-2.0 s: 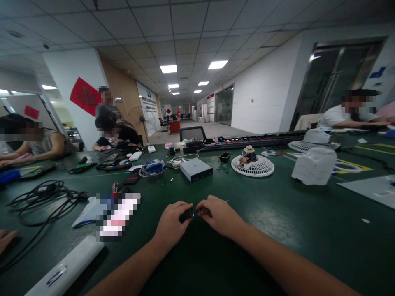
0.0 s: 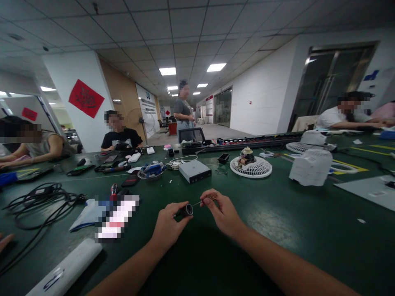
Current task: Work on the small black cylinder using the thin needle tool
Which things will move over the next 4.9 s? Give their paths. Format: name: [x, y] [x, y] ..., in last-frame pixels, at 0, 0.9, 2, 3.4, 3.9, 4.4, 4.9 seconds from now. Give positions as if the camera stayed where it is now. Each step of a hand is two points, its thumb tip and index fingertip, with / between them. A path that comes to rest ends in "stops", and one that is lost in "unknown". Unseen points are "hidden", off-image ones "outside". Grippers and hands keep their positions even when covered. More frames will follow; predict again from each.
small black cylinder: [185, 211] [184, 212] [185, 215] [187, 222] [188, 223] [183, 211] [187, 213]
thin needle tool with red handle: [203, 201] [202, 201] [211, 203] [207, 213] [206, 212] [213, 197] [211, 201]
small round metal insert: [189, 210] [189, 210] [200, 236] [195, 218] [191, 213] [188, 209] [192, 213]
left hand: [189, 218]/[190, 204] [188, 217]/[189, 205] [186, 219]/[190, 209] [196, 227]/[198, 212] [194, 228]/[198, 216] [188, 215]/[188, 204] [190, 220]/[192, 206]
right hand: [203, 198]/[201, 202] [203, 197]/[200, 201] [202, 203]/[202, 206] [196, 220]/[198, 218] [199, 222]/[198, 217] [213, 187]/[209, 196] [212, 190]/[211, 201]

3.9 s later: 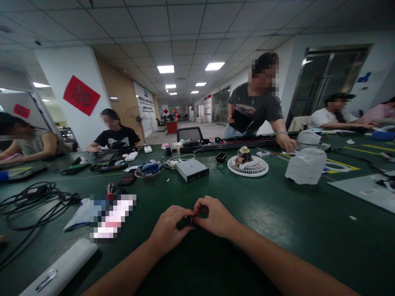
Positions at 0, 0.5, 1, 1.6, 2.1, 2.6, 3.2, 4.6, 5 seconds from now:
small black cylinder: [185, 221] [180, 210] [184, 212] [183, 213] [181, 210] [180, 209] [183, 210] [186, 218] [186, 224]
thin needle tool with red handle: [203, 210] [210, 196] [208, 200] [203, 203] [200, 202] [198, 200] [199, 203] [204, 212] [203, 209]
left hand: [190, 227]/[195, 215] [185, 214]/[185, 203] [187, 218]/[189, 204] [187, 218]/[188, 205] [186, 216]/[187, 204] [184, 213]/[185, 202] [185, 216]/[188, 204] [190, 225]/[192, 210] [189, 227]/[196, 218]
right hand: [195, 220]/[194, 216] [210, 186]/[206, 195] [209, 189]/[207, 199] [201, 194]/[201, 201] [199, 196]/[200, 202] [198, 198]/[199, 202] [197, 200]/[197, 203] [196, 218]/[194, 218] [195, 223]/[195, 216]

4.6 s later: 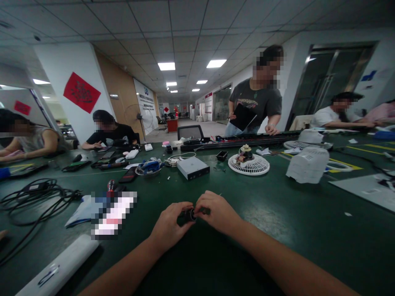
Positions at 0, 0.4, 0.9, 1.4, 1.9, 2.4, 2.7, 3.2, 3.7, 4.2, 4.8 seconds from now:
small black cylinder: [187, 215] [187, 221] [182, 210] [183, 207] [184, 212] [183, 210] [182, 210] [184, 212] [183, 211] [186, 219] [188, 221]
thin needle tool with red handle: [204, 210] [203, 207] [214, 192] [200, 201] [203, 199] [201, 200] [200, 201] [200, 202] [216, 212] [210, 207] [210, 205]
small round metal insert: [194, 214] [191, 211] [187, 209] [187, 205] [190, 210] [189, 208] [187, 208] [201, 222] [202, 227] [194, 217] [194, 221]
left hand: [190, 222]/[193, 207] [190, 224]/[197, 215] [187, 214]/[190, 202] [187, 214]/[188, 201] [189, 216]/[189, 204] [189, 215]/[189, 203] [187, 214]/[188, 202] [187, 217]/[190, 206] [185, 215]/[189, 204] [192, 225]/[194, 213] [194, 228]/[196, 217]
right hand: [197, 215]/[195, 216] [196, 220]/[196, 213] [206, 188]/[205, 194] [199, 200]/[199, 203] [204, 193]/[202, 199] [200, 194]/[200, 199] [199, 197]/[198, 201] [199, 198]/[198, 202] [203, 232]/[204, 225] [196, 218]/[195, 216] [193, 221]/[196, 215]

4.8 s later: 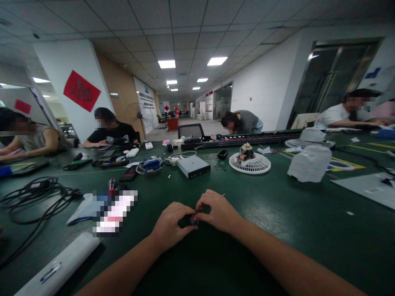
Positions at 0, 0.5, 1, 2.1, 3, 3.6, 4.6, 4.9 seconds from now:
small black cylinder: [188, 220] [188, 219] [183, 208] [182, 206] [180, 205] [181, 207] stops
thin needle tool with red handle: [211, 204] [211, 205] [212, 189] [199, 201] stops
small round metal insert: [194, 220] [193, 219] [188, 206] [186, 205] [183, 204] [186, 206] [185, 207] [201, 215]
left hand: [195, 227]/[197, 215] [194, 227]/[195, 214] [189, 213]/[188, 203] [186, 211]/[185, 203] [184, 208]/[184, 203] [185, 211]/[186, 205] stops
right hand: [194, 219]/[196, 213] [196, 218]/[195, 214] [207, 190]/[201, 189] [199, 197]/[198, 200] [198, 201]/[194, 201] stops

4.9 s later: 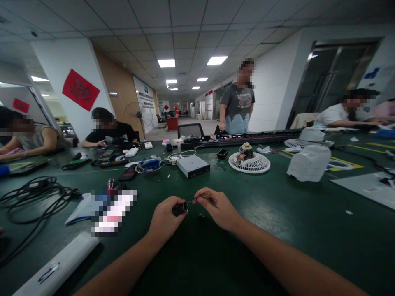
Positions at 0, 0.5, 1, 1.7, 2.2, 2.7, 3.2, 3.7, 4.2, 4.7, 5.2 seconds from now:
small black cylinder: [180, 209] [181, 210] [186, 214] [188, 218] [184, 209] [184, 206] [185, 208] [184, 208] [182, 210] [180, 209] [181, 206]
thin needle tool with red handle: [197, 199] [222, 207] [209, 205] [208, 207] [213, 195] [206, 200] [206, 199] [204, 200] [203, 202] [210, 214] [214, 205]
small round metal insert: [201, 215] [206, 217] [193, 210] [190, 208] [189, 206] [188, 206] [188, 207] [188, 207] [189, 225] hidden hidden
left hand: [184, 211]/[186, 206] [184, 213]/[187, 206] [189, 218]/[192, 210] [191, 223]/[196, 214] [188, 212]/[189, 203] [188, 213]/[188, 203] [187, 212]/[189, 204] [187, 212]/[188, 205] [185, 213]/[189, 206] [182, 212]/[185, 201] [182, 211]/[184, 202]
right hand: [197, 200]/[195, 200] [206, 225]/[210, 217] [199, 213]/[191, 208] [198, 217]/[197, 211] [205, 193]/[198, 194] [203, 191]/[202, 202] [202, 192]/[202, 202] [202, 193]/[202, 203] [201, 195]/[203, 204] [190, 237]/[192, 232] [196, 212]/[192, 211]

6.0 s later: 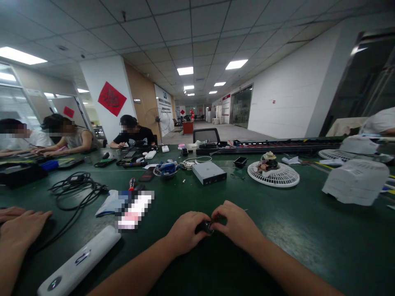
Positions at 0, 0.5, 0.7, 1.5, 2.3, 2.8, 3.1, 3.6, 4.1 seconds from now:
small black cylinder: [204, 227] [202, 226] [201, 221] [201, 216] [200, 213] [198, 210] stops
thin needle tool with red handle: [235, 216] [233, 216] [234, 213] [220, 209] [218, 210] [216, 204] stops
small round metal insert: [211, 224] [209, 222] [208, 220] [206, 216] [204, 213] [202, 209] stops
left hand: [208, 234]/[212, 224] [207, 234]/[209, 223] [205, 228]/[207, 217] [206, 223]/[204, 214] [202, 218]/[204, 209] [201, 216]/[202, 205] stops
right hand: [213, 224]/[212, 221] [214, 226]/[213, 224] [213, 220]/[210, 217] [226, 206]/[219, 210] [220, 204]/[217, 209] [219, 202]/[215, 204] stops

